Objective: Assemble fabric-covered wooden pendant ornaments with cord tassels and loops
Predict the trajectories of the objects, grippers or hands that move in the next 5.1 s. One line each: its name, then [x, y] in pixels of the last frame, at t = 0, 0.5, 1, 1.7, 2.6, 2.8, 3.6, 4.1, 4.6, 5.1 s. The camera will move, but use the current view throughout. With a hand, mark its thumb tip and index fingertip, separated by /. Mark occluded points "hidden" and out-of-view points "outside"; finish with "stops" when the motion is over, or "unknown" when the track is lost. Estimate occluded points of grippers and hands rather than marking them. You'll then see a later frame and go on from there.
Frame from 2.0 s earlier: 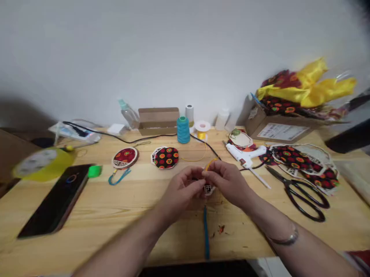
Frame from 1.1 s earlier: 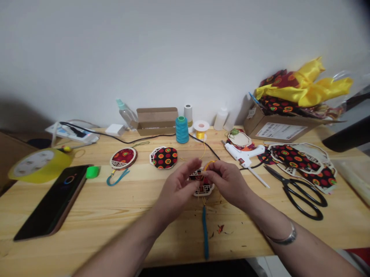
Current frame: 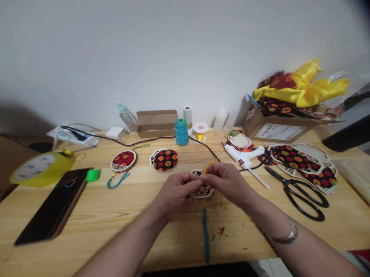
yellow cord: [203, 172] [197, 171] [195, 171] [205, 175] [203, 172] [205, 173] [201, 172] stops
left hand: [205, 181]/[206, 184] [200, 174]/[200, 180] [199, 173]/[199, 176] [207, 181]/[207, 185] [205, 181]/[207, 185] [207, 183]/[207, 187] [205, 178]/[207, 184] stops
right hand: [201, 176]/[205, 180] [205, 170]/[204, 180] [195, 193]/[196, 195] [203, 168]/[206, 175] [199, 172]/[206, 180] [199, 176]/[204, 180] [198, 174]/[200, 179] [201, 173]/[208, 179] [200, 174]/[203, 180] [202, 175]/[205, 180]

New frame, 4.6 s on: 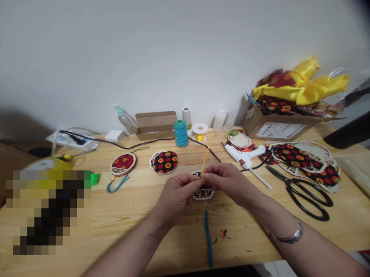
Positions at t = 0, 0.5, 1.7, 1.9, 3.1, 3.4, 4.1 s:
yellow cord: [202, 175] [203, 175] [203, 177] [202, 178] [198, 175] [197, 174] [194, 174]
left hand: [205, 180]/[207, 183] [206, 180]/[207, 184] [206, 185]/[198, 180] [207, 184]/[203, 175] [201, 176]/[200, 181] [199, 174]/[199, 177] [198, 174]/[196, 177]
right hand: [201, 176]/[204, 182] [203, 176]/[205, 181] [202, 174]/[206, 180] [203, 175]/[204, 182] [205, 172]/[202, 181] [207, 173]/[210, 179] [205, 183]/[201, 181]

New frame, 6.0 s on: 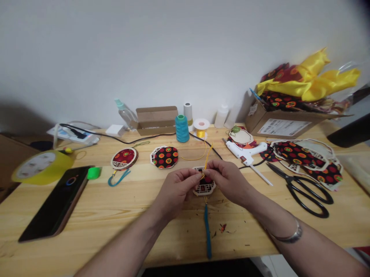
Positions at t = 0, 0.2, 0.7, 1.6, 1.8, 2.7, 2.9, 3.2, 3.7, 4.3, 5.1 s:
yellow cord: [205, 171] [205, 171] [206, 170] [206, 167] [205, 169] [203, 170] [200, 171] [197, 170] [197, 171] [199, 170] [203, 171]
left hand: [204, 173]/[204, 180] [203, 173]/[202, 181] [208, 182]/[207, 184] [199, 176]/[195, 170] [209, 180]/[206, 172] [206, 178]/[206, 181] [203, 175]/[203, 180] [201, 173]/[201, 176] [200, 170]/[200, 172] [201, 174]/[201, 175] [205, 175]/[204, 185]
right hand: [204, 170]/[208, 178] [206, 168]/[211, 176] [206, 168]/[210, 175] [204, 168]/[209, 176] [205, 170]/[207, 177] [202, 173]/[206, 180] [205, 170]/[202, 177] [208, 169]/[211, 177] [198, 188]/[199, 191] [203, 168]/[201, 168] [201, 171]/[204, 177]

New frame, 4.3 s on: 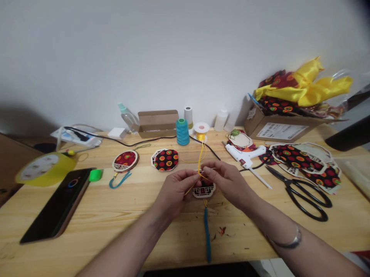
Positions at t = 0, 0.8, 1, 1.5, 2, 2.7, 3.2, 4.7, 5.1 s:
left hand: [201, 176]/[201, 178] [205, 178]/[204, 187] [205, 178]/[203, 187] [204, 178]/[205, 183] [207, 178]/[202, 187] [211, 187]/[210, 193] [203, 180]/[201, 168] [206, 184]/[207, 183] [205, 182]/[206, 182]
right hand: [204, 170]/[202, 171] [202, 174]/[204, 180] [201, 177]/[203, 179] [202, 175]/[208, 182] [208, 169]/[211, 177] [202, 171]/[208, 178] [204, 172]/[209, 179] [203, 176]/[207, 182] [203, 177]/[207, 182]

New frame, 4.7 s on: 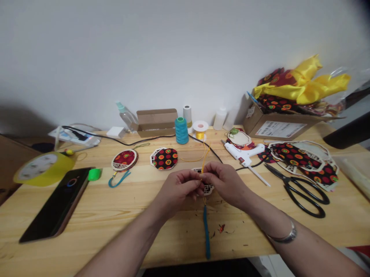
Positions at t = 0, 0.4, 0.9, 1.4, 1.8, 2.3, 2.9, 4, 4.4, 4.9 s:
left hand: [204, 182]/[206, 181] [204, 180]/[205, 180] [202, 178]/[204, 179] [199, 171]/[199, 174] [198, 170]/[199, 173] [198, 170]/[198, 173] [202, 177]/[204, 181] [203, 175]/[205, 179] [204, 177]/[204, 178] [208, 183]/[205, 185]
right hand: [202, 174]/[206, 180] [201, 175]/[206, 180] [201, 173]/[204, 180] [203, 174]/[206, 182] [197, 189]/[197, 192] [206, 165]/[203, 168] [199, 170]/[204, 175] [201, 171]/[206, 178] [204, 170]/[207, 177] [206, 169]/[210, 175]

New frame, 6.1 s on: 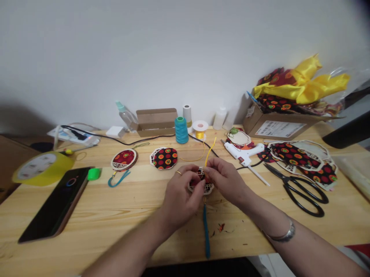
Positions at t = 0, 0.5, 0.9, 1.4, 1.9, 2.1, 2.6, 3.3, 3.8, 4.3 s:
yellow cord: [205, 167] [201, 171] [201, 170] [200, 171] [201, 172] [201, 171] [201, 172] [197, 171] [193, 170] [191, 168]
left hand: [203, 183]/[204, 185] [210, 188]/[209, 169] [206, 179]/[207, 174] [202, 181]/[210, 180] [202, 181]/[206, 180] [204, 179]/[205, 180] [205, 180]/[204, 183] [200, 174]/[199, 176] [195, 169]/[194, 172] [194, 169]/[192, 170]
right hand: [203, 168]/[207, 173] [202, 174]/[203, 178] [201, 174]/[203, 179] [201, 174]/[204, 179] [202, 173]/[204, 178] [202, 173]/[205, 178] [199, 174]/[204, 180] [202, 170]/[204, 181] [199, 183]/[202, 189] [196, 191]/[198, 193]

